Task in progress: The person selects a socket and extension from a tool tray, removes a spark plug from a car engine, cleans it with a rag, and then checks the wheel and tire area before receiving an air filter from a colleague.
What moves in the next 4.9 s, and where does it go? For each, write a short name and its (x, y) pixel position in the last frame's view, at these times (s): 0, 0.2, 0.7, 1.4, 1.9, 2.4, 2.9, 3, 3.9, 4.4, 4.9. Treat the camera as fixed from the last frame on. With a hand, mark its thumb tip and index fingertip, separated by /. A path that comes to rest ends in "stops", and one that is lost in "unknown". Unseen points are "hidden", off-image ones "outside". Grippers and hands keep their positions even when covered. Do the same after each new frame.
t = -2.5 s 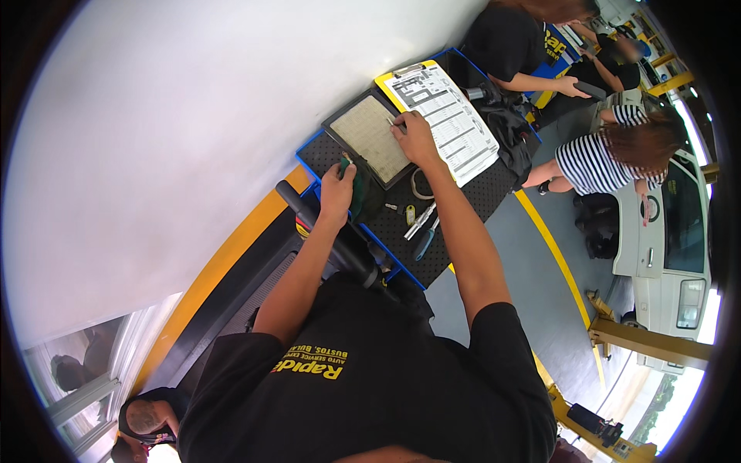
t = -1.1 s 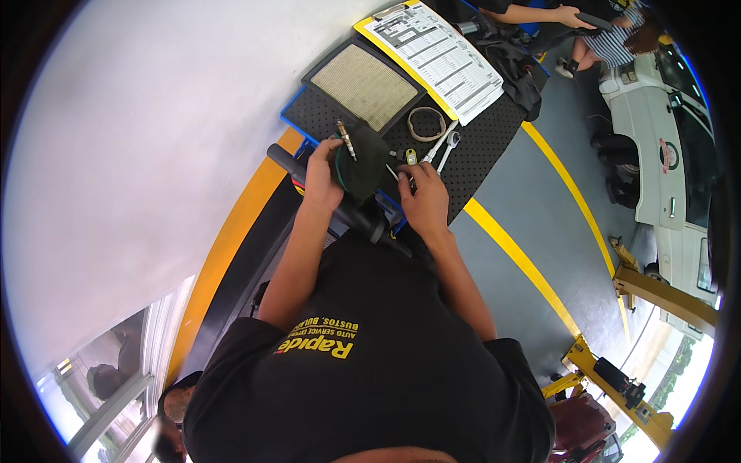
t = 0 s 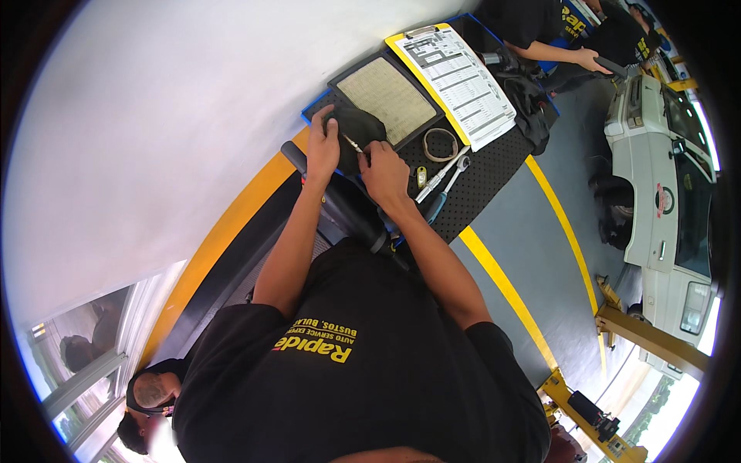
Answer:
left hand: (332, 120)/(332, 105) (326, 133)/(335, 112) (330, 131)/(329, 112) (310, 121)/(311, 112) (444, 175)/(464, 122) (445, 148)/(471, 105) (499, 298)/(517, 272) (505, 331)/(525, 294) (477, 460)/(482, 449) (517, 440)/(511, 438) (543, 431)/(534, 434)
right hand: (361, 155)/(370, 153) (357, 151)/(367, 150) (361, 155)/(370, 151) (361, 157)/(368, 153) (433, 165)/(428, 134) (543, 251)/(573, 193) (545, 313)/(566, 275) (546, 331)/(567, 304) (497, 453)/(502, 451) (522, 449)/(524, 446) (529, 447)/(531, 445)

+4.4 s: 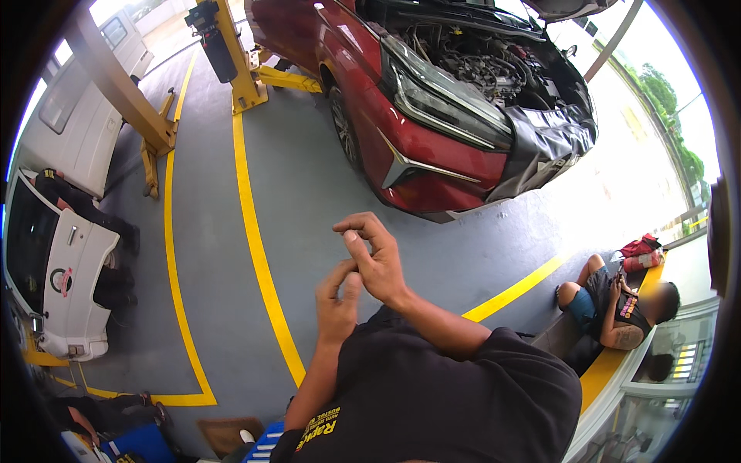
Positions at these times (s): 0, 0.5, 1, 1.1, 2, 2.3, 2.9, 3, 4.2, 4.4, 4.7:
left hand: (355, 274)/(361, 264) (286, 184)/(303, 185) (249, 96)/(257, 94) (235, 89)/(241, 87) (161, 60)/(160, 60) (156, 50)/(155, 50) (158, 35)/(162, 34) (165, 29)/(168, 27) outside outside outside
right hand: (349, 235)/(341, 229) (320, 162)/(314, 161) (263, 77)/(259, 80) (243, 70)/(239, 74) (156, 61)/(161, 61) (151, 52)/(154, 49) (162, 36)/(165, 33) (172, 30)/(175, 28) outside outside (273, 1)/outside

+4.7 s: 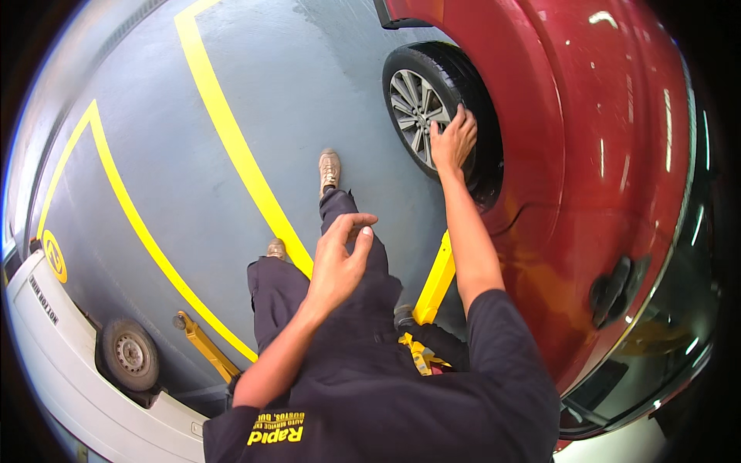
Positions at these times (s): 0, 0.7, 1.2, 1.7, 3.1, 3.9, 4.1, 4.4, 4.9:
alloy car wheel with tire: (423, 118) (420, 125) (423, 125) (459, 141) (417, 109) (417, 109) hidden hidden hidden
left hand: (368, 230)/(372, 220) (358, 148)/(363, 150) (392, 144)/(395, 147) (446, 79)/(456, 67) (282, 115)/(285, 102) outside outside unknown
right hand: (433, 122)/(460, 106) (342, 89)/(345, 76) (448, 125)/(488, 121) (367, 66)/(376, 57) (362, 153)/(364, 151) outside outside unknown

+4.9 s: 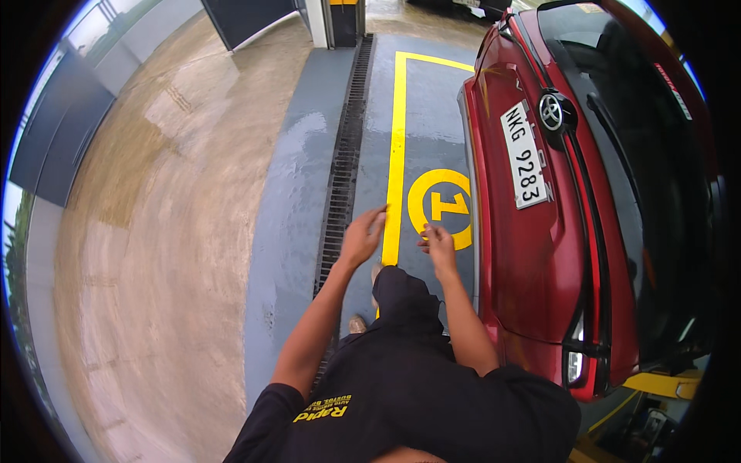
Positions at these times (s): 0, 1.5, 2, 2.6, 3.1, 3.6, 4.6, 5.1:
alloy car wheel with tire: hidden hidden (542, 123) (542, 123) (544, 117) (551, 108) (569, 114) (569, 114)
left hand: (382, 219)/(384, 208) (446, 8)/(448, 12) (458, 6)/(460, 11) (516, 34)/(515, 37) (529, 59)/(525, 62) (526, 62)/(523, 65) (544, 57)/(543, 58) (574, 39)/(574, 44)
right hand: (426, 228)/(422, 226) (462, 36)/(460, 38) (498, 39)/(499, 42) (535, 86)/(541, 91) (556, 122)/(570, 126) (549, 106)/(559, 109) (531, 51)/(529, 53) (588, 68)/(588, 70)

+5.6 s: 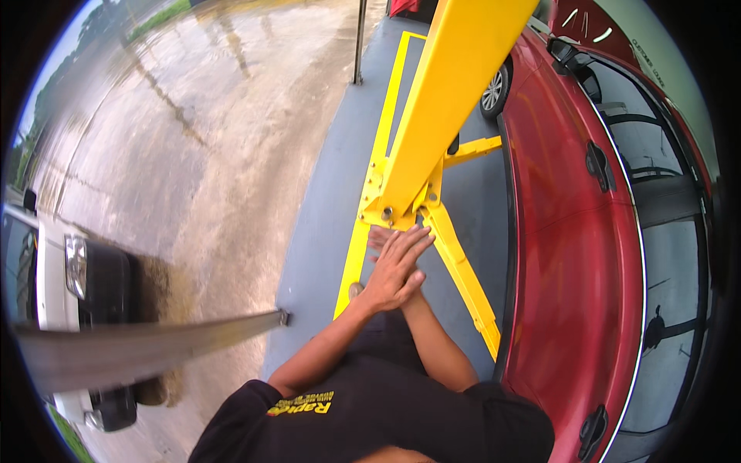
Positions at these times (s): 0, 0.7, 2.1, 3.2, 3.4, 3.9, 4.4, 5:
left hand: (417, 263)/(422, 233) (330, 53)/(331, 45) (376, 46)/(373, 49) (490, 74)/(490, 78) stops
right hand: (404, 247)/(385, 231) (345, 38)/(330, 43) (404, 47)/(404, 51) (501, 120)/(501, 124) (506, 124)/(509, 127) stops

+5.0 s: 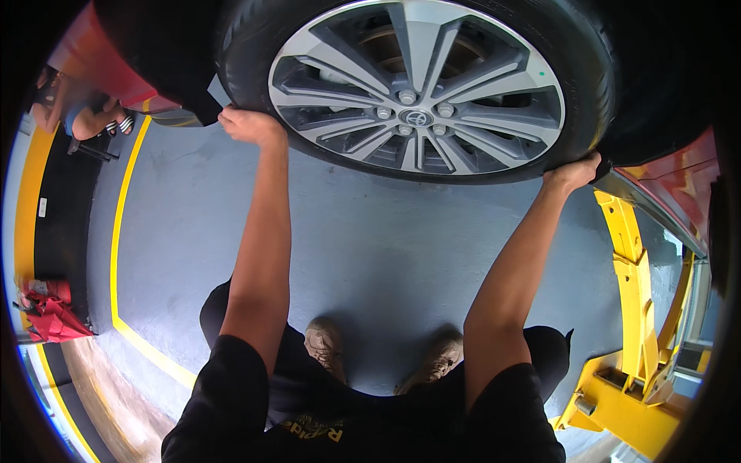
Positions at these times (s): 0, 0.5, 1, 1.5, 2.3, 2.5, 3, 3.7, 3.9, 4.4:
left hand: (223, 108)/(237, 100) (224, 100)/(238, 93) (244, 120)/(249, 117) (229, 113)/(241, 106) (221, 92)/(240, 83) (226, 90)/(244, 80) (225, 90)/(239, 81) (225, 88)/(239, 78) (226, 93)/(237, 84) (232, 87)/(241, 82)
right hand: (595, 150)/(583, 132) (593, 154)/(584, 135) (615, 131)/(601, 113) (602, 146)/(592, 129) (614, 137)/(603, 122) (615, 137)/(602, 120) (612, 137)/(601, 118) (606, 146)/(596, 128) (606, 140)/(594, 122) (598, 146)/(589, 130)

